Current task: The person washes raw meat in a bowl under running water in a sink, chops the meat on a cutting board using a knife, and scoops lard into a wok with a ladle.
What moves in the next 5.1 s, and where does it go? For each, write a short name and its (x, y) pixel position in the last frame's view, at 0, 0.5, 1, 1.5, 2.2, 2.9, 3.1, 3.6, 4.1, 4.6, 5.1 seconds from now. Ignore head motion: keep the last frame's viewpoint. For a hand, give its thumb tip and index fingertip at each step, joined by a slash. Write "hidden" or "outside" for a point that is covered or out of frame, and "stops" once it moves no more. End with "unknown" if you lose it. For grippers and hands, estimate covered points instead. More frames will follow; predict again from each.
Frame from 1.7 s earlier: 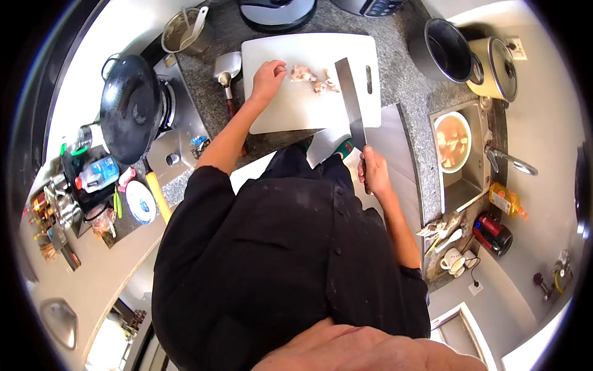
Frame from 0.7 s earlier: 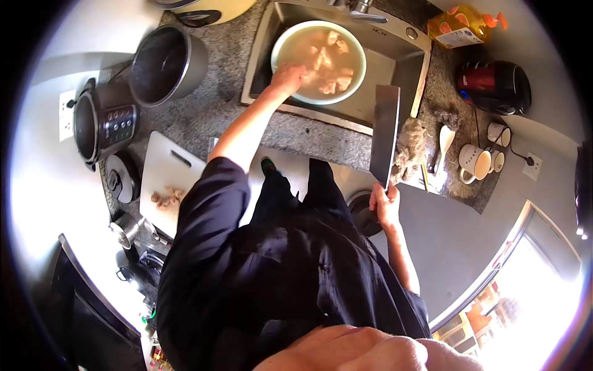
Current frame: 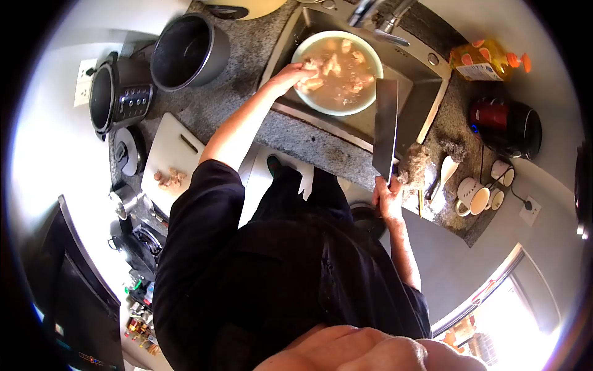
steel cleaver with wooden handle: (385, 148) (266, 170) (180, 208) (169, 209) (174, 212) (174, 209) (163, 219) (156, 206) (171, 209) (169, 222) (163, 212)
pile of chopped raw meat: (170, 179) (170, 179) (170, 179) (159, 185) (162, 179) (162, 179) (162, 179) (162, 179) (164, 178) (168, 172) (168, 172)
raw meat chunk with yellow skin: (309, 76) (192, 175) (177, 218) (162, 212) (165, 203) (157, 210) (163, 207) (165, 208) (171, 204) (166, 211) (165, 206)
left hand: (317, 72)/(317, 73) (185, 169)/(192, 158) (171, 218)/(175, 214) (168, 213)/(161, 209) (171, 205)/(165, 202) (160, 210)/(151, 206) (169, 211)/(158, 205) (171, 211)/(164, 207) (169, 203)/(166, 198) (171, 214)/(165, 213) (168, 206)/(162, 203)
right hand: (378, 178)/(377, 183) (279, 200)/(285, 203) (197, 217)/(203, 213) (182, 220)/(192, 220) (180, 222)/(196, 221) (183, 221)/(199, 224) (174, 230)/(187, 234) (163, 212)/(176, 207) (180, 217)/(194, 221) (177, 229)/(190, 226) (169, 220)/(182, 214)

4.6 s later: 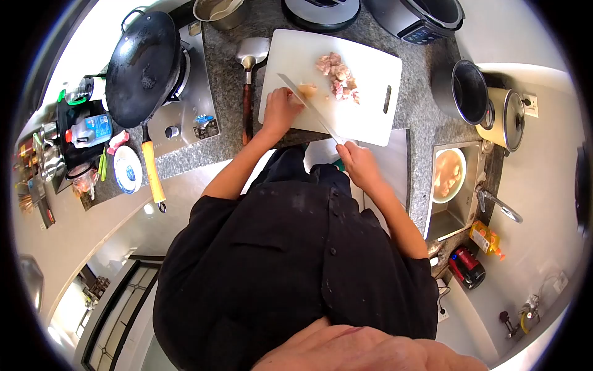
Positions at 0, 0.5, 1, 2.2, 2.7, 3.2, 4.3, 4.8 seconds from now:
steel cleaver with wooden handle: (322, 121) (325, 104) (323, 91) (297, 84) (322, 118) (316, 120) (352, 126) (448, 223)
raw meat chunk with yellow skin: (298, 95) (303, 90) (296, 96) (296, 96) (295, 96) (295, 93) (322, 91) hidden
left hand: (300, 105)/(291, 94) (305, 95)/(305, 84) (292, 101)/(289, 90) (291, 99)/(289, 89) (298, 103)/(290, 90) (296, 103)/(290, 90) (323, 96)/(321, 85) (391, 128)/(386, 126)
right hand: (340, 146)/(347, 158) (336, 125)/(348, 138) (330, 112)/(336, 121) (308, 101)/(317, 112) (340, 138)/(345, 154) (333, 142)/(337, 162) (368, 152)/(364, 169) (432, 231)/(427, 233)

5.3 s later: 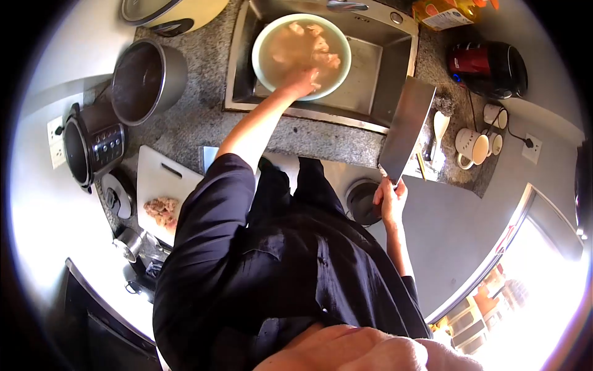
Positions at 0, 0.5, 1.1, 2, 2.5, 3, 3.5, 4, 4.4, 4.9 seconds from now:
steel cleaver with wooden handle: (401, 147) (377, 120) (199, 204) (177, 231) (179, 247) (163, 240) (174, 241) (180, 249) (170, 240) (174, 249)
pale raw meat chunk: hidden (280, 64) (187, 238) (172, 232) (174, 234) (176, 235) (180, 234) (178, 235) (180, 237) (175, 236)
left hand: (314, 81)/(314, 70) (283, 62)/(286, 57) (188, 244)/(180, 239) (174, 242)/(166, 236) (171, 243)/(166, 242) (172, 241)/(167, 239) (174, 244)/(172, 243) (180, 245)/(173, 243) (180, 245)/(173, 243) (176, 243)/(169, 244)
right hand: (385, 176)/(384, 182) (370, 159)/(370, 163) (229, 221)/(235, 218) (193, 237)/(198, 235) (186, 255)/(200, 250) (170, 245)/(183, 238) (182, 242)/(196, 243) (189, 255)/(204, 251) (179, 242)/(188, 235) (183, 256)/(197, 251)

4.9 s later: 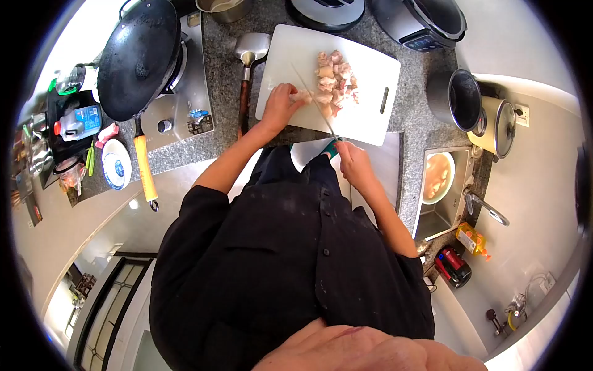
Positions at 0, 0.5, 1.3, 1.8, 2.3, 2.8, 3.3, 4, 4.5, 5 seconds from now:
steel cleaver with wooden handle: (322, 116) (306, 98) (366, 137) (377, 113) (432, 195) (424, 244) (433, 228) (350, 144) (348, 116) (339, 117)
pinkish raw meat chunk: hidden hidden hidden hidden hidden hidden (449, 181) (306, 107) (316, 93) (313, 97)
left hand: (301, 103)/(295, 92) (303, 97)/(299, 91) (305, 36)/(303, 23) (291, 47)/(285, 38) (438, 159)/(444, 158) (425, 193)/(427, 191) (453, 183)/(450, 180) (296, 100)/(310, 101) (318, 100)/(309, 86) (311, 100)/(309, 86)
right hand: (339, 143)/(342, 158) (318, 123)/(324, 136) (357, 158)/(359, 162) (372, 146)/(378, 140) (419, 215)/(420, 215) (411, 252)/(410, 255) (418, 242)/(417, 244) (367, 178)/(370, 177) (356, 145)/(359, 149) (357, 139)/(359, 154)

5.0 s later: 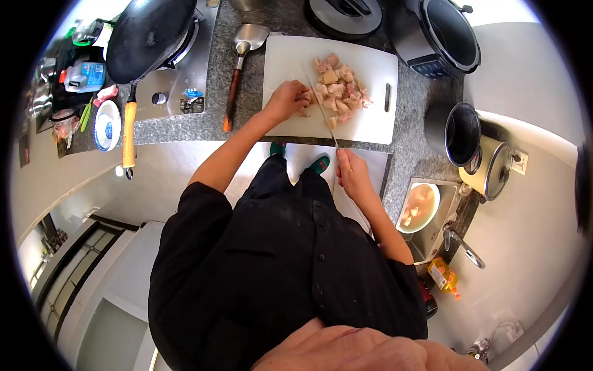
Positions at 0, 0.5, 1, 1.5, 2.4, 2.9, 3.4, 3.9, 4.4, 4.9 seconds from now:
steel cleaver with wooden handle: (326, 123) (315, 107) (310, 83) (316, 112) (313, 114) (297, 84) (319, 104) (311, 104) (312, 88) (304, 114)
pinkish raw meat chunk: (306, 100) (305, 97) (301, 95) (302, 96) (302, 97) (298, 94) (294, 98) (300, 94) (298, 93) (296, 92)
left hand: (304, 102)/(304, 88) (302, 97)/(303, 87) (302, 97)/(301, 90) (302, 97)/(299, 91) (298, 96)/(296, 90) (297, 94)/(297, 89) (291, 105)/(289, 88) (297, 98)/(295, 89) (294, 93)/(290, 85) (289, 102)/(287, 94)
right hand: (339, 150)/(338, 165) (326, 130)/(332, 151) (320, 101)/(323, 119) (330, 135)/(339, 151) (325, 137)/(333, 154) (303, 109)/(315, 116) (330, 123)/(329, 144) (320, 122)/(326, 147) (323, 98)/(321, 121) (314, 136)/(320, 155)

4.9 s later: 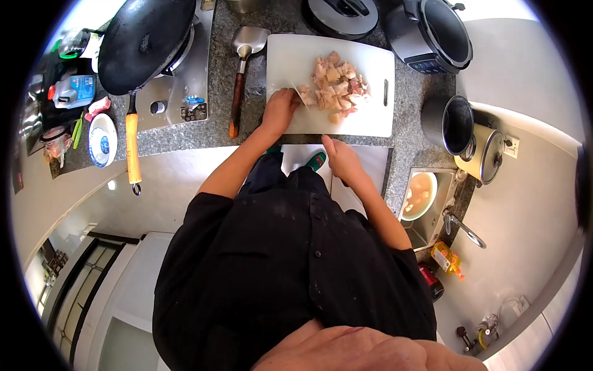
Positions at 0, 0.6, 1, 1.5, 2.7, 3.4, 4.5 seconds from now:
steel cleaver with wooden handle: (312, 116) (358, 113) (403, 128) hidden (397, 129) stops
left hand: (296, 104)/(293, 96) (306, 94)/(302, 88) (240, 158)/(238, 162) (198, 201)/(200, 200) (165, 185)/(167, 184) (195, 205)/(197, 203) (212, 128)/(214, 124)
right hand: (325, 137)/(330, 154) (356, 140)/(358, 149) (398, 151)/(402, 152) outside outside outside outside

